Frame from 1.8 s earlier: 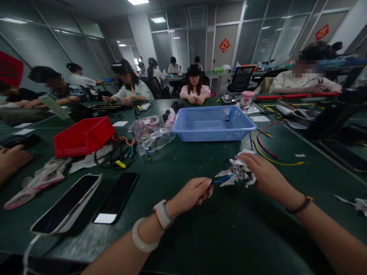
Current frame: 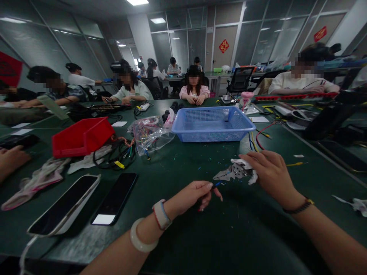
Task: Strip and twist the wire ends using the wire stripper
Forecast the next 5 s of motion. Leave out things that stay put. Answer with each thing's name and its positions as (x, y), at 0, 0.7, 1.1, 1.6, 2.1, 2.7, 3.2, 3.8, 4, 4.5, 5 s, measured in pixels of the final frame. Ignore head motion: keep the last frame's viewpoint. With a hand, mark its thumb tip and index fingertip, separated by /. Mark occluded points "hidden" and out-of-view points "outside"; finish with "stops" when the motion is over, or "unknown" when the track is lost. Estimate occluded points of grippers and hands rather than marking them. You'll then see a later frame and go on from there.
metal wire stripper: (237, 171) (235, 173) (233, 172) (235, 174) (233, 174) (230, 175) stops
crumpled white tissue: (245, 167) (242, 165) (241, 165) (242, 167) (237, 162) (233, 172) (233, 170) (234, 166) stops
left hand: (214, 184)/(219, 197) (218, 193)/(222, 203) (216, 190)/(222, 199) (219, 196)/(225, 205) (220, 199)/(224, 201) (219, 196)/(223, 197) (218, 195)/(222, 196) (219, 197)/(222, 197) stops
right hand: (251, 165)/(241, 157) (253, 168)/(235, 154) (253, 170)/(238, 158) (251, 169)/(239, 159) (249, 170)/(232, 154) (237, 180)/(225, 160) (230, 181)/(227, 159) (243, 175)/(230, 156) (244, 175)/(231, 154) (241, 175)/(233, 151) (243, 178)/(228, 153)

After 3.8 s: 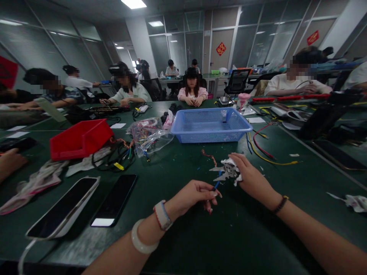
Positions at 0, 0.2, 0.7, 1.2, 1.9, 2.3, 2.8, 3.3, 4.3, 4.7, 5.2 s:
blue wire with bare copper end: (219, 179) (218, 179) (218, 180) (218, 181) (218, 182) (219, 183) (221, 185) (220, 184) (223, 184) stops
right hand: (241, 174)/(228, 156) (242, 175)/(229, 154) (239, 175)/(231, 152) (241, 178)/(227, 153) (238, 171)/(229, 161) (237, 170)/(234, 168) (236, 174)/(236, 171) (240, 171)/(230, 162) (246, 173)/(228, 154) (245, 174)/(227, 157) (239, 169)/(230, 163)

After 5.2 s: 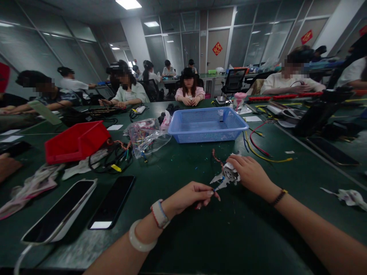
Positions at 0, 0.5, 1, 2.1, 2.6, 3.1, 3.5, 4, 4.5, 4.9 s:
blue wire with bare copper end: (221, 184) (219, 187) (218, 184) (212, 174) (206, 173) (201, 170) (204, 164) stops
metal wire stripper: (229, 174) (228, 175) (228, 172) (233, 144) (220, 135) (225, 148) (228, 159) (219, 168) (217, 168) (220, 166)
crumpled white tissue: (232, 169) (233, 170) (234, 170) (234, 156) (217, 142) (221, 157) (217, 168) (212, 180) (209, 179) (213, 181)
left hand: (215, 193)/(221, 199) (216, 198)/(221, 202) (216, 196)/(219, 200) (213, 189)/(215, 189) (211, 184)/(212, 184) (205, 178)/(208, 182) (203, 176)/(200, 165) (218, 194)/(215, 182) (216, 191)/(211, 176) (205, 176)/(214, 172)
right hand: (235, 168)/(227, 162) (236, 168)/(234, 169) (234, 170)/(230, 167) (232, 158)/(235, 158) (218, 139)/(213, 137) (226, 156)/(222, 154) (225, 170)/(222, 172) (217, 186)/(211, 175) (217, 177)/(218, 188) (222, 180)/(226, 185)

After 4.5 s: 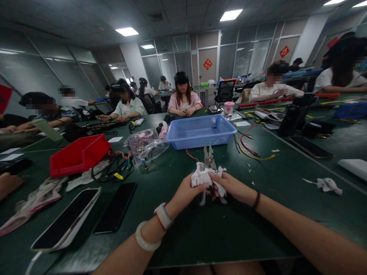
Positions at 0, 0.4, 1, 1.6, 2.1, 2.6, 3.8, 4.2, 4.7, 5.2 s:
metal wire stripper: (210, 167) (212, 164) (208, 166) (204, 166) (209, 162) (210, 161) (205, 165) (202, 166) (206, 173) (212, 174)
crumpled white tissue: (204, 177) (207, 178) (209, 179) (205, 178) (207, 177) (208, 175) (209, 181) (206, 178) (209, 181) (212, 183)
left hand: (210, 186)/(206, 175) (199, 174)/(208, 171) (207, 191)/(212, 178) (210, 187)/(209, 175) (205, 178)/(207, 183) (204, 179)/(207, 178) (209, 185)/(199, 175) (206, 183)/(204, 175) (206, 184)/(208, 176) (212, 201)/(200, 165)
right hand: (210, 174)/(212, 185) (214, 176)/(219, 181) (216, 180)/(214, 171) (210, 178)/(212, 178) (216, 172)/(220, 177) (210, 180)/(212, 171) (207, 187)/(206, 175) (208, 190)/(205, 177) (207, 189)/(206, 184) (204, 189)/(203, 185)

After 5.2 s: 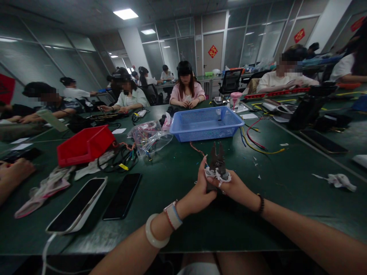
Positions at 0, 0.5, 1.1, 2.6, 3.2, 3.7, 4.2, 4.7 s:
blue wire with bare copper end: (202, 154) (205, 164) (199, 166) (194, 156) (200, 161) (202, 159) stops
metal wire stripper: (217, 167) (237, 147) (229, 160) (244, 143) (223, 159) (223, 160) stops
crumpled white tissue: (217, 176) (232, 161) (233, 162) (244, 149) (229, 161) (228, 163) stops
left hand: (216, 193)/(205, 158) (205, 179)/(203, 176) (207, 171)/(209, 171) (195, 161)/(196, 164) (203, 166)/(205, 172) (204, 167)/(207, 174) (203, 166)/(208, 170) (204, 166)/(207, 170)
right hand: (209, 182)/(208, 177) (225, 157)/(225, 157) (233, 162)/(228, 155) (241, 151)/(241, 144) (236, 164)/(229, 152) (235, 166)/(229, 155) (234, 167)/(229, 161) (234, 168)/(228, 162)

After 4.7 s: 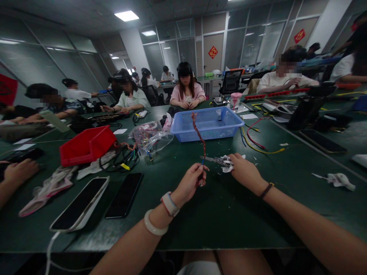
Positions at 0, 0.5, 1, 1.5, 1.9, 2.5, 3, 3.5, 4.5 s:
blue wire with bare copper end: (204, 160) (206, 159) (209, 163) (202, 159) (202, 158) (202, 158) (211, 163) (211, 165) (209, 166)
metal wire stripper: (222, 162) (227, 165) (228, 173) (222, 171) (220, 171) (234, 149) (229, 156) (224, 160) (223, 163)
crumpled white tissue: (228, 164) (232, 168) (242, 185) (231, 183) (229, 186) (236, 166) (235, 155) (231, 159) (230, 161)
left hand: (205, 165)/(208, 169) (204, 167)/(209, 170) (206, 170)/(214, 173) (202, 165)/(204, 164) (201, 164)/(205, 165) (201, 164)/(204, 165) (206, 169)/(210, 169) (207, 171)/(211, 169) (208, 173)/(210, 171)
right hand: (234, 167)/(228, 162) (231, 169)/(232, 174) (233, 187)/(237, 194) (228, 191)/(226, 193) (227, 190)/(218, 193) (234, 165)/(225, 166) (239, 160)/(230, 143) (237, 163)/(226, 147) (237, 162)/(228, 152)

